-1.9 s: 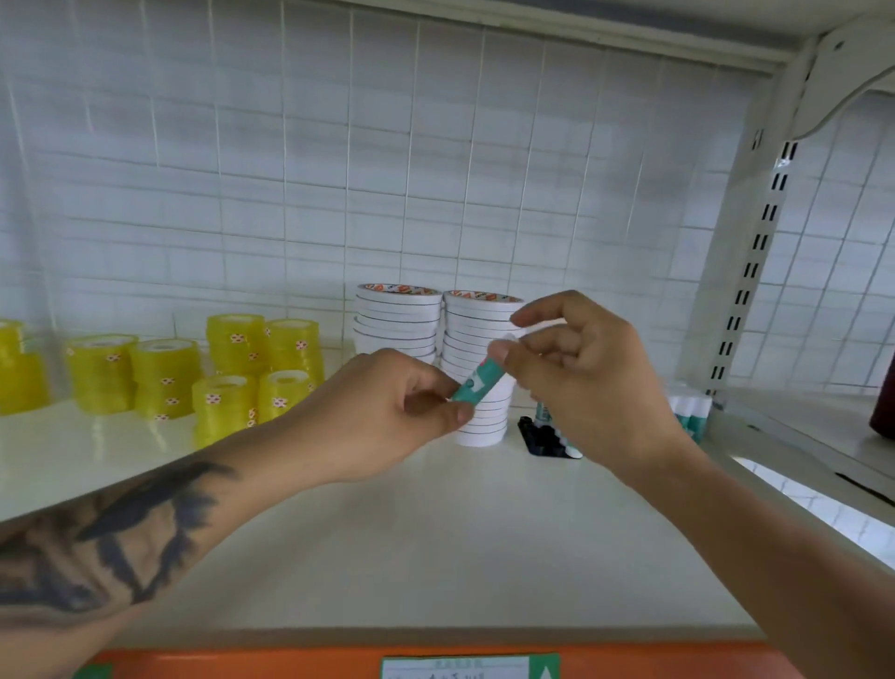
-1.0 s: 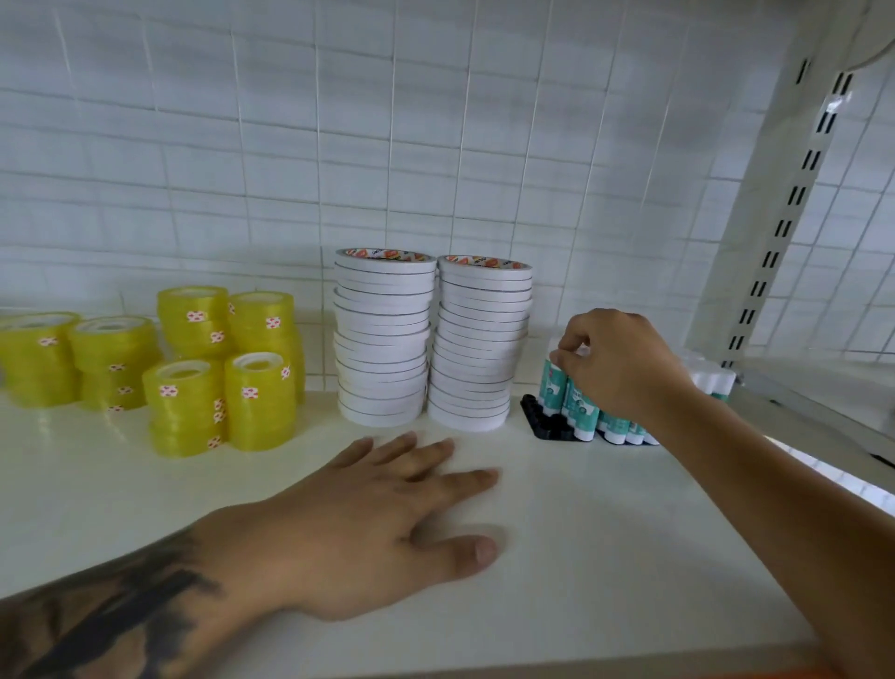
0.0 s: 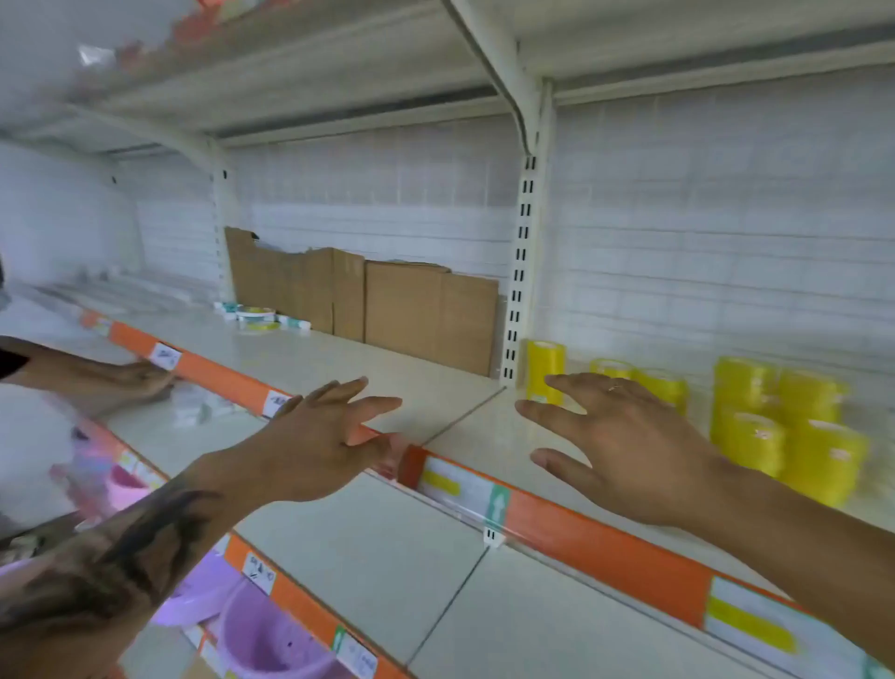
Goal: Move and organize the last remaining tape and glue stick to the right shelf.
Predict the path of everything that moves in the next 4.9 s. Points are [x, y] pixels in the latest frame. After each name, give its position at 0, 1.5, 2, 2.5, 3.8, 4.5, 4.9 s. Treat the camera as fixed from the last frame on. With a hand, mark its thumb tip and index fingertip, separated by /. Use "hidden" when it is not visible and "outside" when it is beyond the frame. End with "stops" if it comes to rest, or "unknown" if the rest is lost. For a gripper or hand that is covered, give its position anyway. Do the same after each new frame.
white double-sided tape roll: [256, 315] [256, 315] [255, 309] [269, 303] [833, 443] outside outside
small yellow tape roll: [257, 326] [257, 326] [267, 333] [288, 329] outside outside outside
left hand: [395, 439]/[404, 393] [234, 318]/[243, 306] [242, 313]/[254, 297] [246, 316]/[270, 287] [841, 500]/[876, 399] outside outside
right hand: [543, 451]/[535, 417] [228, 326]/[252, 324] [245, 331]/[260, 329] [266, 329]/[289, 324] [874, 574]/outside outside outside

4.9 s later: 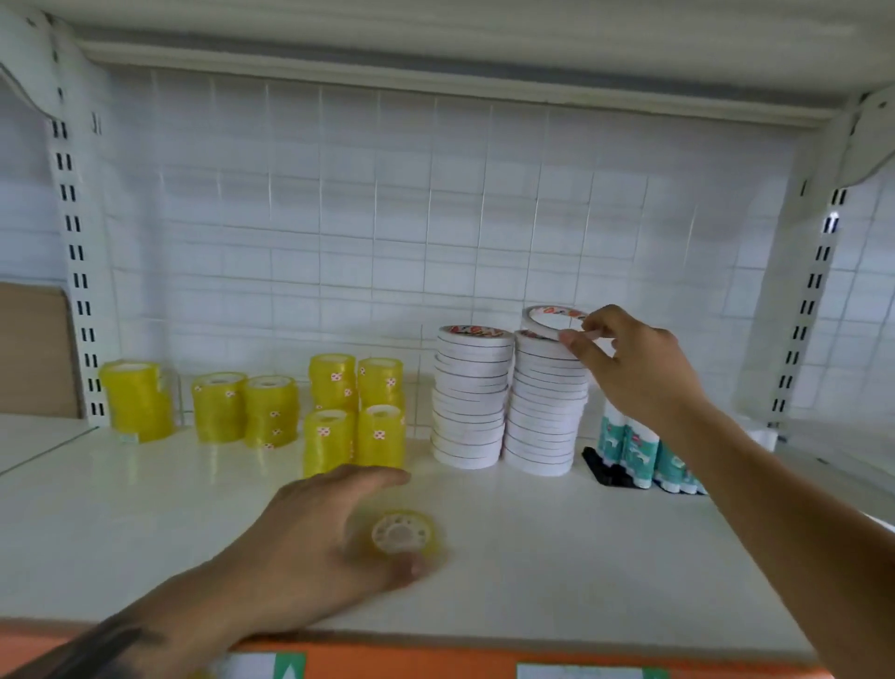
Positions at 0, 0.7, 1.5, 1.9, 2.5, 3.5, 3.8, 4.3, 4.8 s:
small yellow tape roll: [401, 536] [400, 530] [167, 382] [204, 365] [218, 377] stops
left hand: [429, 582]/[419, 473] [414, 558]/[406, 475] [186, 397]/[169, 357] [213, 369]/[206, 332] [220, 377]/[211, 343] outside outside outside outside
right hand: [566, 331]/[581, 332] [558, 342]/[580, 338] [177, 561]/[200, 473] [137, 573]/[163, 487] [144, 570]/[175, 486] outside outside outside outside

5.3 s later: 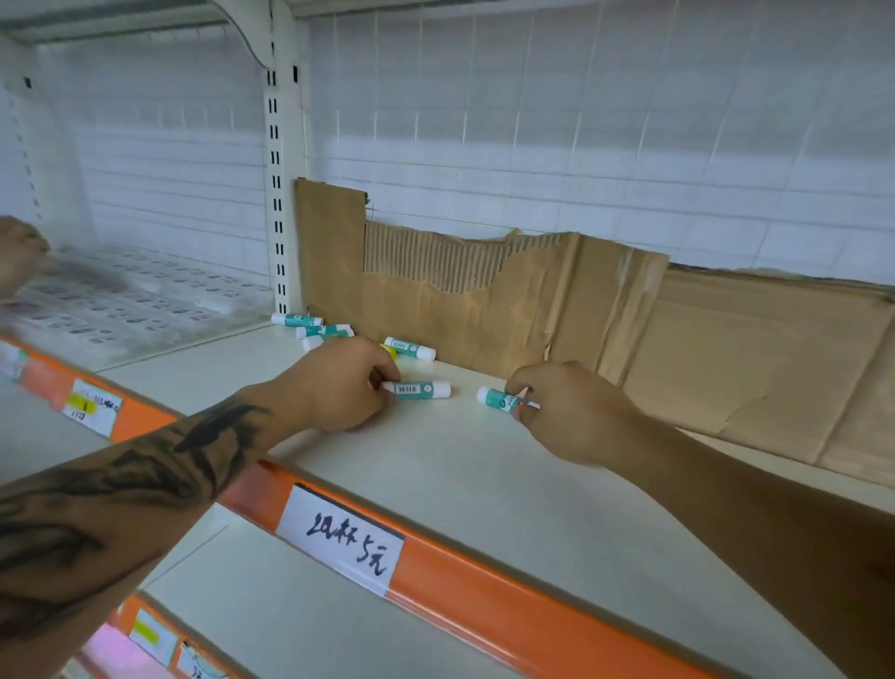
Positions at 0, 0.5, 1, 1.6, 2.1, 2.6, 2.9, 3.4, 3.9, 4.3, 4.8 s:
green and white glue stick: [417, 389] outside hidden hidden hidden hidden hidden hidden hidden hidden hidden
green and white glue stick: [503, 400] outside hidden hidden hidden hidden hidden hidden hidden hidden hidden
left hand: [380, 390]/[397, 393] outside unknown
right hand: [512, 402]/[505, 394] outside unknown

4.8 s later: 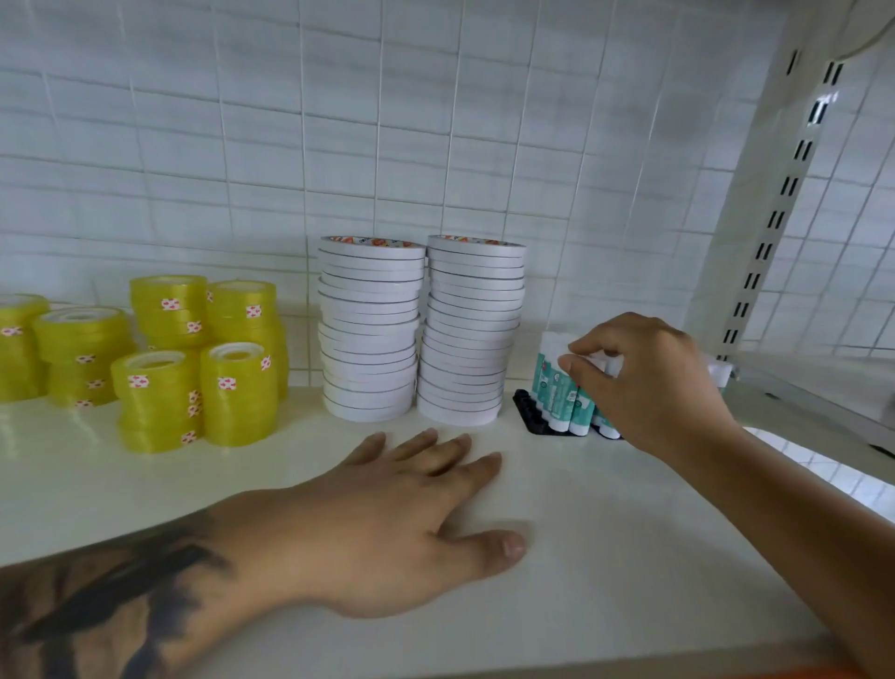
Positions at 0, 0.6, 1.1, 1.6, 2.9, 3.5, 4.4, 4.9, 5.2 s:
green and white glue stick: hidden hidden hidden hidden outside outside hidden outside [457, 560]
left hand: [520, 543]/[507, 447] [514, 527]/[491, 441] outside unknown
right hand: [568, 354]/[574, 348] [550, 371]/[562, 331] outside unknown

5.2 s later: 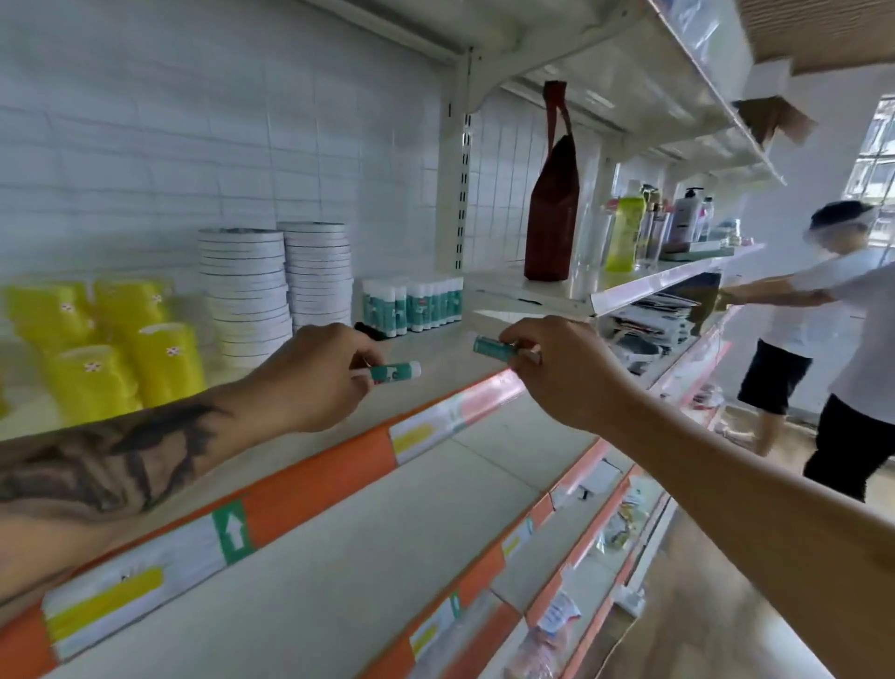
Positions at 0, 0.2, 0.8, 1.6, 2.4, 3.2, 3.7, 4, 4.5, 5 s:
green and white glue stick: [389, 372] [386, 381] [412, 278] [361, 297] [373, 299] hidden hidden hidden hidden hidden
green and white glue stick: [496, 349] [467, 334] [393, 369] [379, 352] [366, 350] [370, 264] [370, 301] [370, 301] hidden hidden
left hand: [369, 374]/[386, 366] [370, 383]/[386, 370] [412, 295]/[409, 290] [383, 360]/[378, 334] [350, 367]/[344, 358] [348, 314]/[334, 299] [387, 369]/[370, 343] [385, 372]/[366, 347] [254, 409]/[208, 369] unknown
right hand: [517, 352]/[499, 342] [480, 338]/[463, 327] [427, 269]/[426, 253] [351, 277]/[355, 274] [357, 259]/[351, 264] [351, 264]/[354, 242] [363, 287]/[361, 281] [362, 283]/[360, 285] [319, 299]/[288, 283] outside

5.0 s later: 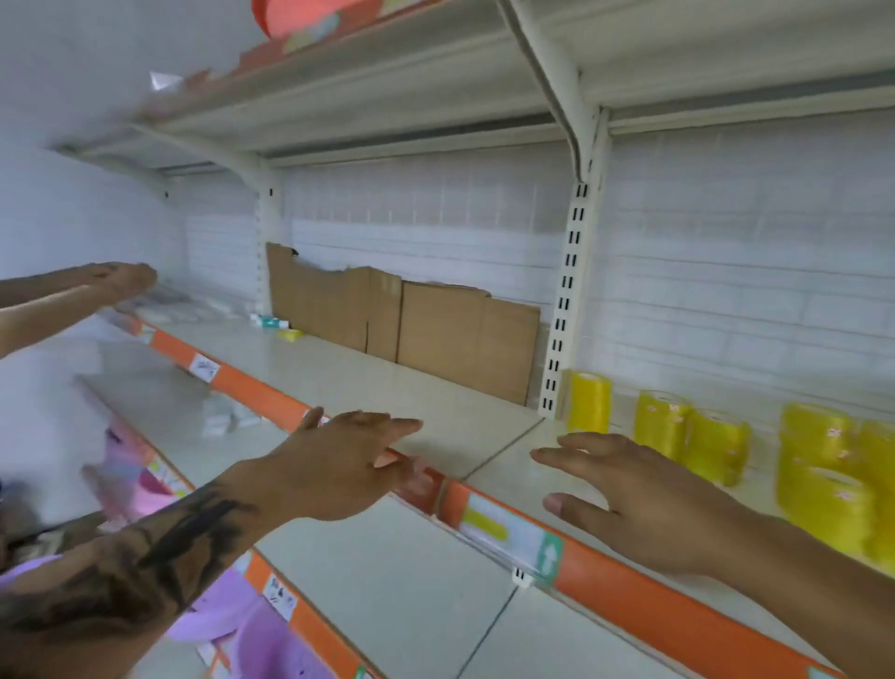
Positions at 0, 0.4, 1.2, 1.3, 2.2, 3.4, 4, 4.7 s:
green and white glue stick: [274, 325] [274, 325] [274, 325] [274, 325] [286, 333] [611, 444] [831, 493] outside
small yellow tape roll: [289, 335] [289, 335] [289, 335] [289, 335] [282, 343] [726, 534] [847, 568] outside
left hand: [422, 457]/[423, 413] [222, 392]/[230, 376] [240, 330]/[238, 320] [250, 325]/[254, 326] [281, 333]/[269, 336] [604, 455]/[608, 454] [849, 517]/[842, 501] outside
right hand: [547, 495]/[526, 443] [330, 405]/[352, 391] [268, 341]/[284, 323] [269, 337]/[284, 321] [272, 343]/[286, 345] [711, 543]/[744, 549] [850, 573]/[878, 562] outside

